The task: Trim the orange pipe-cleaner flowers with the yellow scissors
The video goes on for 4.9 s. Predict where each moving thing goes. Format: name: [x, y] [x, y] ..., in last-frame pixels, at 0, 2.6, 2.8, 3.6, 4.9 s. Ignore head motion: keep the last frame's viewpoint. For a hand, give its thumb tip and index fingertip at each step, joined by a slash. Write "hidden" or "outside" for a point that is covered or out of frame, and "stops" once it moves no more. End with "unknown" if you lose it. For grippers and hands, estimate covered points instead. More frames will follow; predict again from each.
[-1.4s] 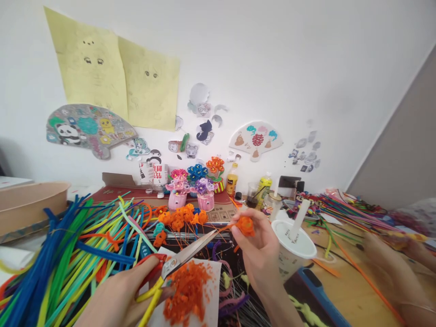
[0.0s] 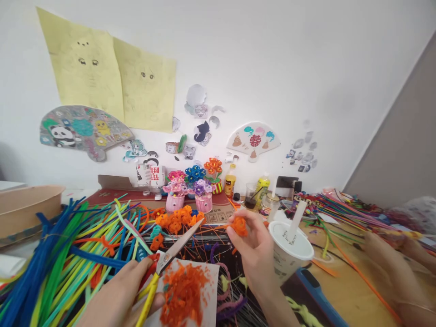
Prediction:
scissors with yellow and red handles: [164, 259] [171, 273] [171, 272] [169, 268] [160, 258]
orange pipe-cleaner flower: [238, 226] [242, 232] [242, 230] [227, 228] [219, 228]
left hand: [156, 287]/[156, 271] [160, 297]/[161, 300] unknown
right hand: [230, 228]/[237, 218] [230, 234]/[238, 223] [231, 233]/[238, 221] [222, 240]/[227, 222] [216, 234]/[214, 221]

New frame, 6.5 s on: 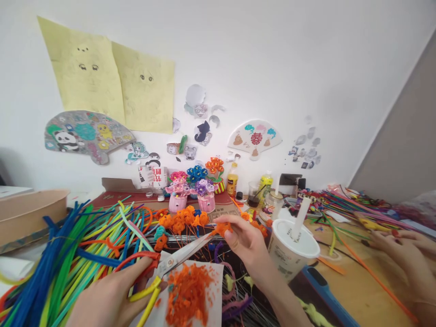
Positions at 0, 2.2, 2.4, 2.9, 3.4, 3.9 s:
left hand: [148, 279]/[151, 262] [161, 283]/[160, 270] [160, 281]/[158, 281] [155, 281]/[154, 262] [163, 282]/[160, 275] [159, 281]/[158, 278]

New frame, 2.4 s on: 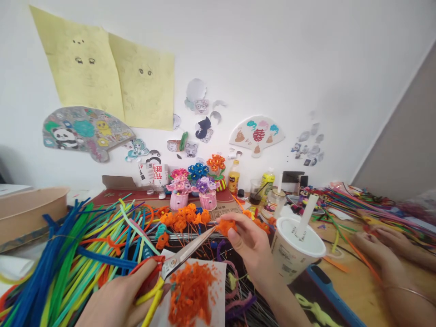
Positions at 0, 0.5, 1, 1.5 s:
left hand: [162, 281]/[160, 280] [157, 281]/[156, 262] [164, 282]/[162, 275] [160, 281]/[160, 277]

